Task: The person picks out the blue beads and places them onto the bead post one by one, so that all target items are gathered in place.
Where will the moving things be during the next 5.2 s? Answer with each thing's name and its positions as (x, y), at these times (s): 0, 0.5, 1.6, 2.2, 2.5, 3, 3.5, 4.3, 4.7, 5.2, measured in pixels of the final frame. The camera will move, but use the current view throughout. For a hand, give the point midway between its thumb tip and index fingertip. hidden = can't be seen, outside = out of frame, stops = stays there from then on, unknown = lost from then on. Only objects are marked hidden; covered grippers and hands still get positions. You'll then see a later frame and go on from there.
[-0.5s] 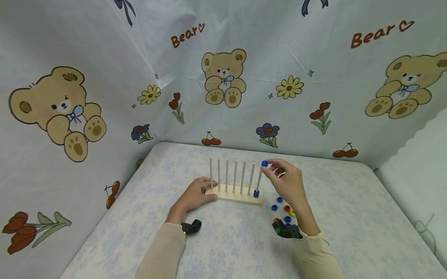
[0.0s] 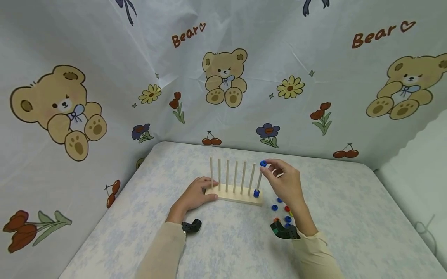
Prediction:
blue bead: (263, 164) (263, 165) (258, 189) stops
right hand: (266, 166) (265, 167) (267, 167) (279, 164) (282, 163) (287, 163) (302, 162) (297, 189) (298, 202) (302, 219)

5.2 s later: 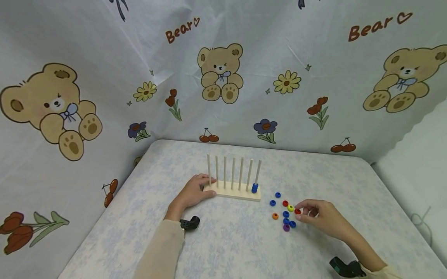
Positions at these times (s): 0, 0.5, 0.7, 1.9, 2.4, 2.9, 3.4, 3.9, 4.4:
blue bead: (293, 224) (293, 224) (293, 224) (292, 223) (294, 223) (297, 206) (296, 195) (287, 185) (280, 177)
right hand: (299, 214) (300, 221) (299, 223) (295, 226) (296, 225) (301, 209) (298, 197) (290, 189) (284, 180)

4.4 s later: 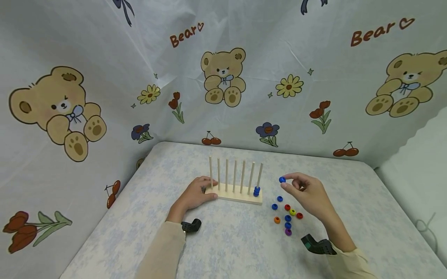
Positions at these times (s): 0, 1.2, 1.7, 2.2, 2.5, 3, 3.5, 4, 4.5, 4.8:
blue bead: (282, 180) (274, 159) (274, 158) (267, 159) (265, 161) (263, 162) stops
right hand: (286, 183) (277, 162) (277, 161) (270, 162) (267, 164) stops

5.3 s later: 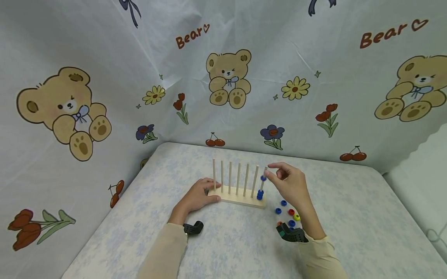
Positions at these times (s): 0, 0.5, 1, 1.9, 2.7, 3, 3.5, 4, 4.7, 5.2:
blue bead: (263, 178) (261, 189) stops
right hand: (270, 171) (272, 169) (283, 166) (295, 165) (302, 181) (302, 186) (297, 205) (297, 217) (296, 222) (297, 225)

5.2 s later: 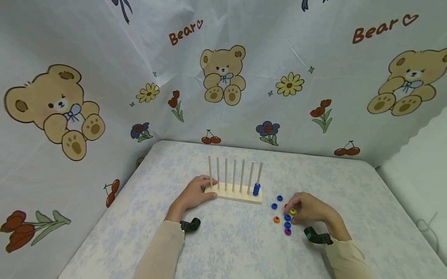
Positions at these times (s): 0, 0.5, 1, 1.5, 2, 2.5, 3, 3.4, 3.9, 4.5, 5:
blue bead: (288, 218) (288, 218) (288, 218) (288, 217) (289, 212) (293, 193) (298, 180) (298, 174) (294, 164) (289, 162) (279, 162)
right hand: (292, 220) (292, 221) (291, 222) (292, 221) (291, 216) (295, 196) (301, 183) (300, 177) (296, 166) (291, 163) (281, 163)

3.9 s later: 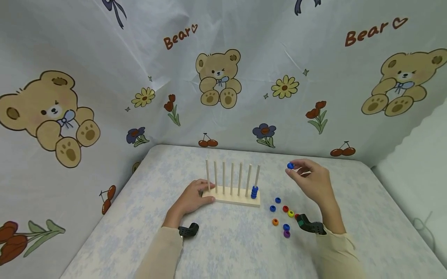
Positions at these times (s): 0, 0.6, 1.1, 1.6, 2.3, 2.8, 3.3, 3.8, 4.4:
blue bead: (291, 166) (286, 164) (276, 164) (268, 164) (262, 164) (260, 164) (259, 164) (259, 166) (259, 168)
right hand: (293, 168) (287, 165) (277, 165) (270, 167) (264, 166) (262, 165) (260, 165) (260, 167) (260, 169)

